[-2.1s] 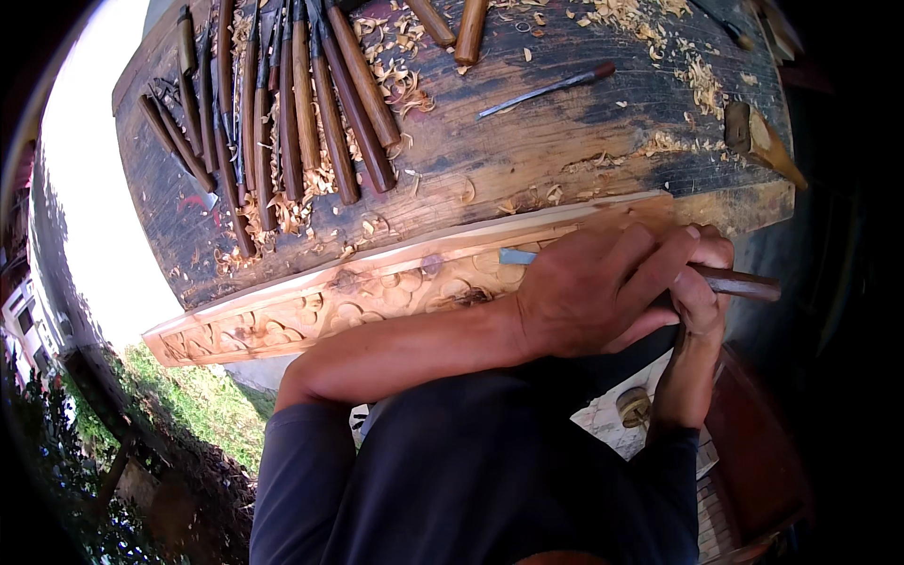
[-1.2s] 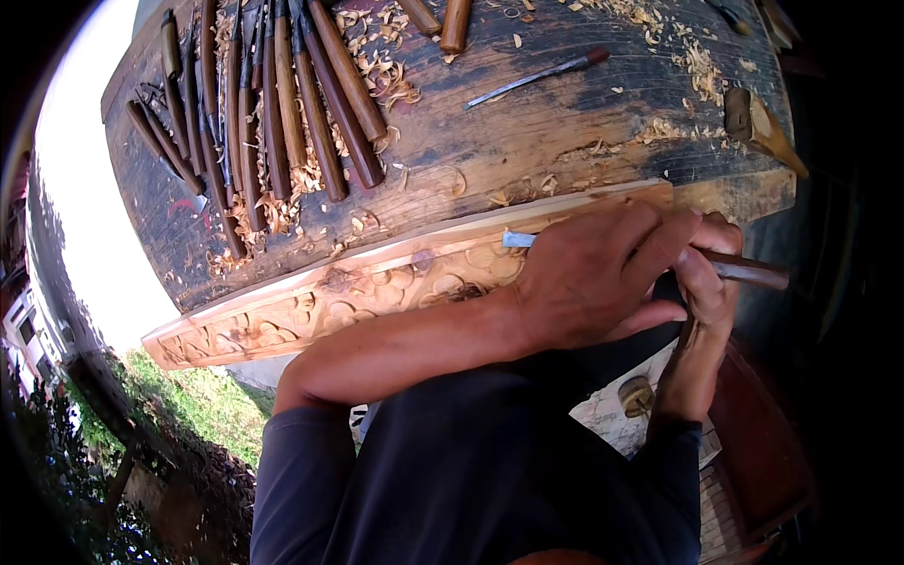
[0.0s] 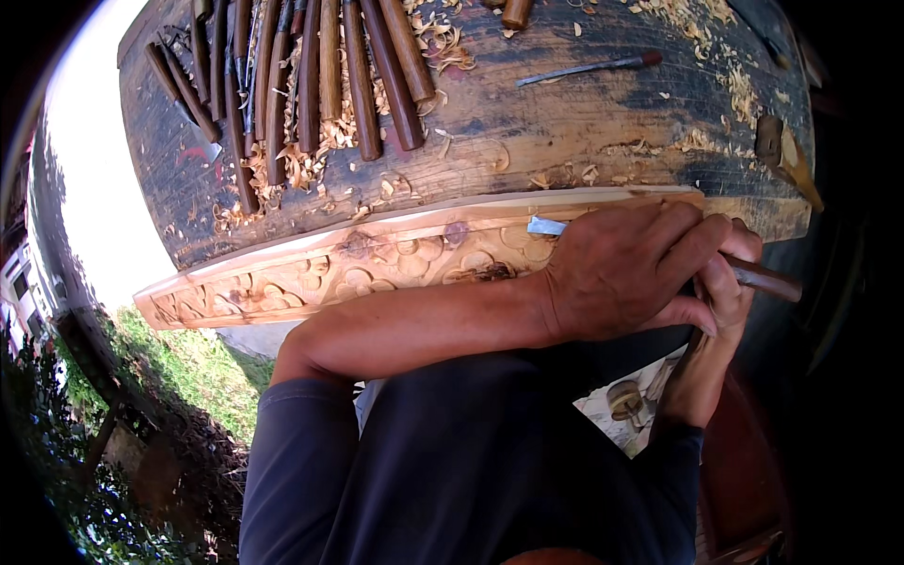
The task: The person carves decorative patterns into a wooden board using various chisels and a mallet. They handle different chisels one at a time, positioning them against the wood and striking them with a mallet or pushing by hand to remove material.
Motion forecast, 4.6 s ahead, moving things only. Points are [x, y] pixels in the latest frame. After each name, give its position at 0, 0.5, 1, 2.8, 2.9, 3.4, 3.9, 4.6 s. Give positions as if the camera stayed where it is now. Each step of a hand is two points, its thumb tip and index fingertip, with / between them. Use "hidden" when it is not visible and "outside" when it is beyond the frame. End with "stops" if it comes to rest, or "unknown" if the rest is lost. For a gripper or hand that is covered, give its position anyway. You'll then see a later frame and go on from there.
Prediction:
flat chisel with dark wooden handle: [667, 253] [661, 249] [660, 259] [683, 264] [682, 264] [668, 264] [674, 265] [649, 260]
left hand: [703, 321]/[728, 222] [710, 308]/[717, 218] [708, 332]/[726, 227] [695, 323]/[732, 240] [696, 322]/[733, 239] [698, 327]/[719, 221] [690, 347]/[730, 237] [699, 329]/[717, 220]
right hand: [698, 259]/[688, 239] [691, 256]/[682, 236] [684, 271]/[684, 247] [708, 269]/[688, 252] [707, 266]/[687, 250] [684, 264]/[667, 256] [697, 273]/[684, 261] [664, 263]/[662, 250]

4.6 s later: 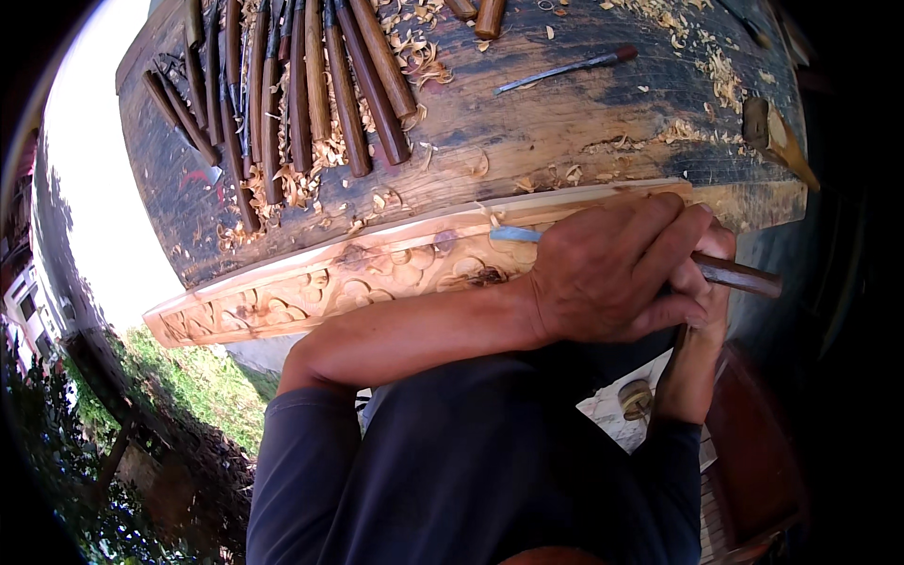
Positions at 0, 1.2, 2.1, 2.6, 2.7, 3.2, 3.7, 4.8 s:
flat chisel with dark wooden handle: [638, 254] [643, 251] [693, 264] [689, 262] [685, 261] [683, 267] [666, 280] [687, 241]
left hand: [694, 320]/[701, 208] [693, 323]/[704, 206] [660, 349]/[722, 256] [669, 343]/[722, 247] [672, 335]/[723, 244] [672, 334]/[723, 255] [679, 338]/[709, 267] [704, 281]/[727, 232]
right hand: [655, 257]/[653, 243] [660, 250]/[658, 244] [718, 262]/[699, 255] [710, 258]/[696, 263] [708, 260]/[692, 264] [708, 265]/[692, 269] [716, 320]/[698, 262] [746, 258]/[724, 233]

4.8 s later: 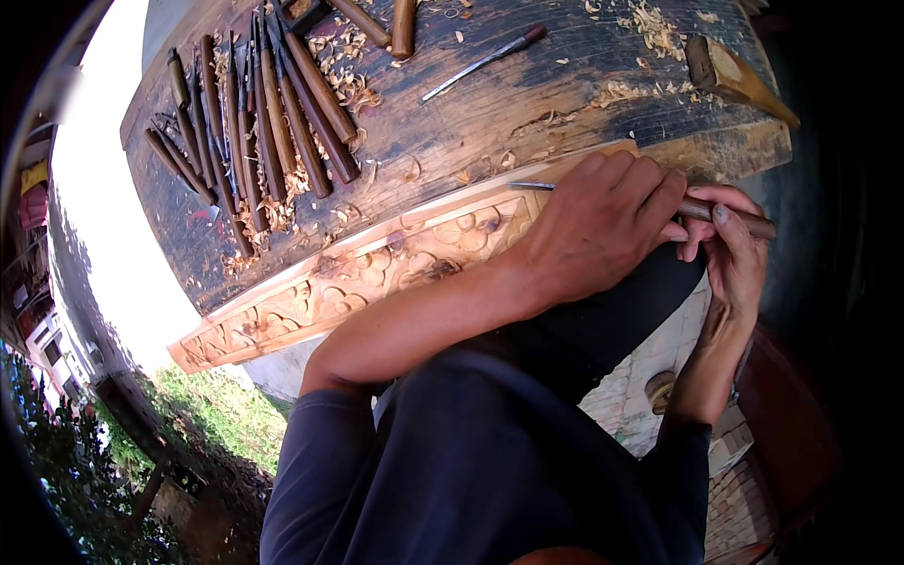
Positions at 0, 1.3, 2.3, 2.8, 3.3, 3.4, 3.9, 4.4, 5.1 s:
flat chisel with dark wooden handle: [647, 202] [661, 252] [667, 235] [371, 295] [358, 305] [359, 302] [359, 298] [359, 290] [361, 283]
left hand: [673, 239]/[683, 180] [477, 345]/[470, 328] [470, 348]/[428, 218] [312, 362]/[321, 250] [324, 345]/[302, 257] [331, 344]/[303, 264] [347, 334]/[313, 278] [345, 327]/[321, 285] [336, 324]/[331, 300]
right hand: [718, 206]/[690, 186] [746, 250]/[707, 233] [627, 200]/[656, 187] [334, 325]/[325, 307] [325, 343]/[306, 303] [323, 337]/[317, 298] [314, 346]/[325, 306] [310, 341]/[326, 295] [318, 321]/[335, 300]

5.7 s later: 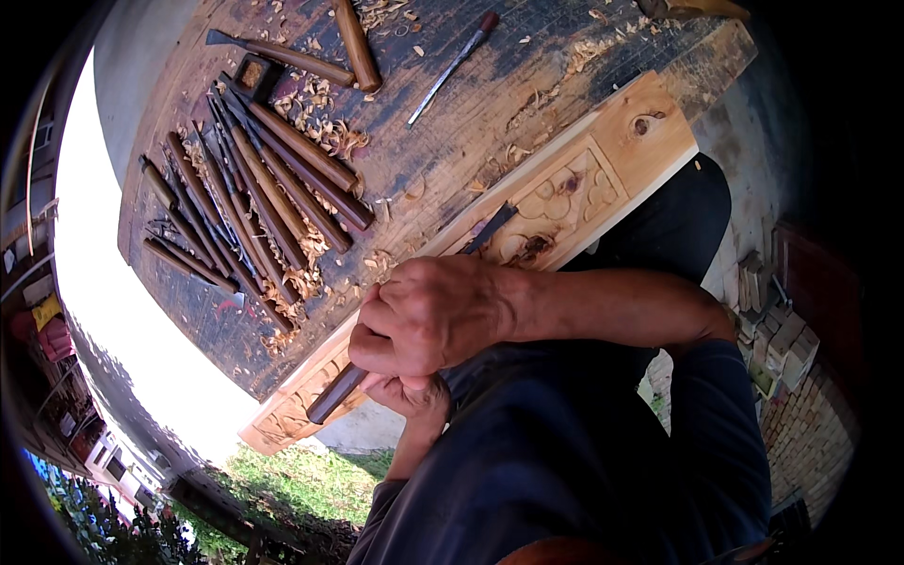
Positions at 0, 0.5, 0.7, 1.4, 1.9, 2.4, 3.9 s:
flat chisel with dark wooden handle: [412, 314] [426, 336] [430, 329] [471, 290] [465, 290] [467, 282] [471, 281]
left hand: [393, 358]/[399, 348] [402, 353]/[394, 331] [398, 355]/[381, 318] [368, 508]/[370, 355] [389, 459]/[418, 287] [358, 430]/[418, 279] [378, 438]/[423, 276]
right hand: [389, 364]/[395, 333] [398, 403]/[386, 347] [387, 386]/[384, 331] [442, 369]/[458, 336] [442, 358]/[459, 327] [442, 349]/[462, 323] [453, 354]/[466, 320]

